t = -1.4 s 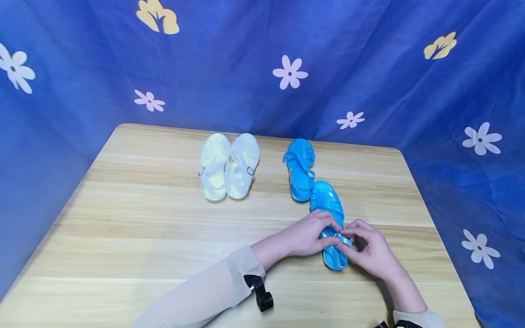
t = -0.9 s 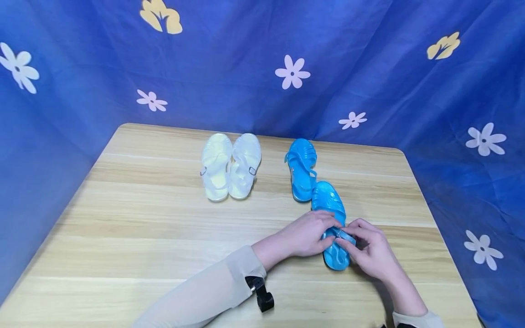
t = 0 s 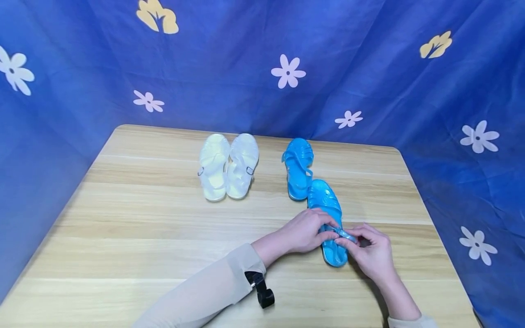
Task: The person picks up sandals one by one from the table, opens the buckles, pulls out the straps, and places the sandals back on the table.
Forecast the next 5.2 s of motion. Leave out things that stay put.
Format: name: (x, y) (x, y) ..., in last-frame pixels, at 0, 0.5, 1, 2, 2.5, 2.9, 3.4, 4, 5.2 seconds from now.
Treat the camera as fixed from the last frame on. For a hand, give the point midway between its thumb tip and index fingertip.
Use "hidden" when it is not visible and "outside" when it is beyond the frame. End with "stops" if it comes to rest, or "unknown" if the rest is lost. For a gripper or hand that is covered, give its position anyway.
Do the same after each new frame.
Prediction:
left hand: (325, 233) (327, 232) (329, 235) (329, 233) (325, 230) (321, 232) (318, 233) (316, 233) (312, 225)

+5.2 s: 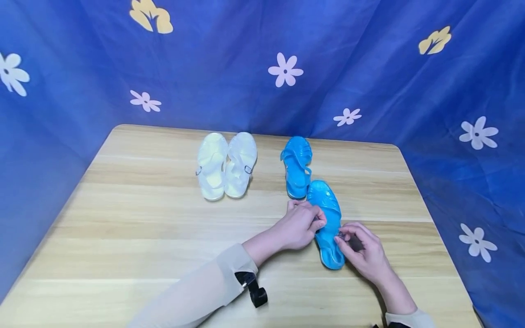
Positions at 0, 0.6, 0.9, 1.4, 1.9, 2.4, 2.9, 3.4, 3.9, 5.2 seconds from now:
blue jelly sandal: (327, 224) (327, 224) (327, 225) (327, 224) (329, 220) (336, 204) (336, 183) (332, 174) stops
left hand: (311, 224) (308, 221) (309, 219) (303, 231) (314, 240) (321, 223) (317, 192) (316, 184) (316, 192) (221, 155)
right hand: (326, 238) (326, 237) (326, 237) (329, 237) (328, 234) (334, 215) (333, 192) (330, 181) (333, 184) (245, 177)

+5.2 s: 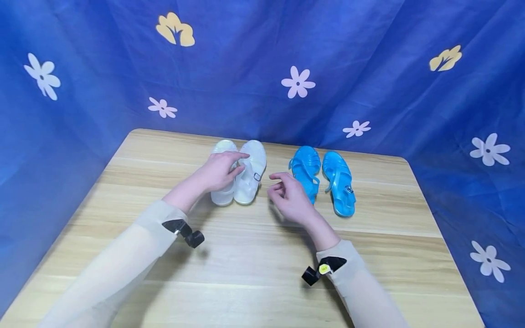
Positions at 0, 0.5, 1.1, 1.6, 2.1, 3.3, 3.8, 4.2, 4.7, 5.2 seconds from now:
white jelly sandal: (249, 172) (250, 172) (252, 176) (252, 189) (251, 202) (252, 209) stops
left hand: (232, 161) (234, 163) (233, 173) (234, 186) (229, 204) (243, 208) (247, 220) (247, 223) (245, 225) (246, 221)
right hand: (255, 184) (240, 177) (244, 182) (247, 195) (245, 211) (249, 220) stops

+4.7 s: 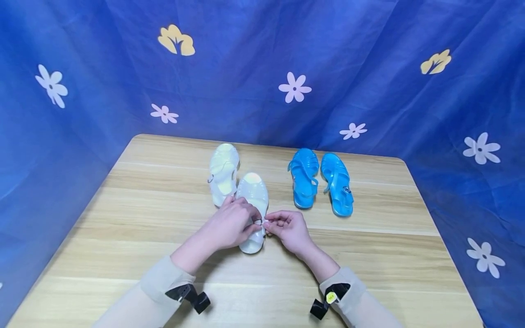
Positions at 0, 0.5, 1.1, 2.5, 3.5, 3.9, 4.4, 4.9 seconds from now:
left hand: (245, 226) (246, 222) (249, 222) (249, 223) (248, 221) (247, 218) (247, 216) (242, 215)

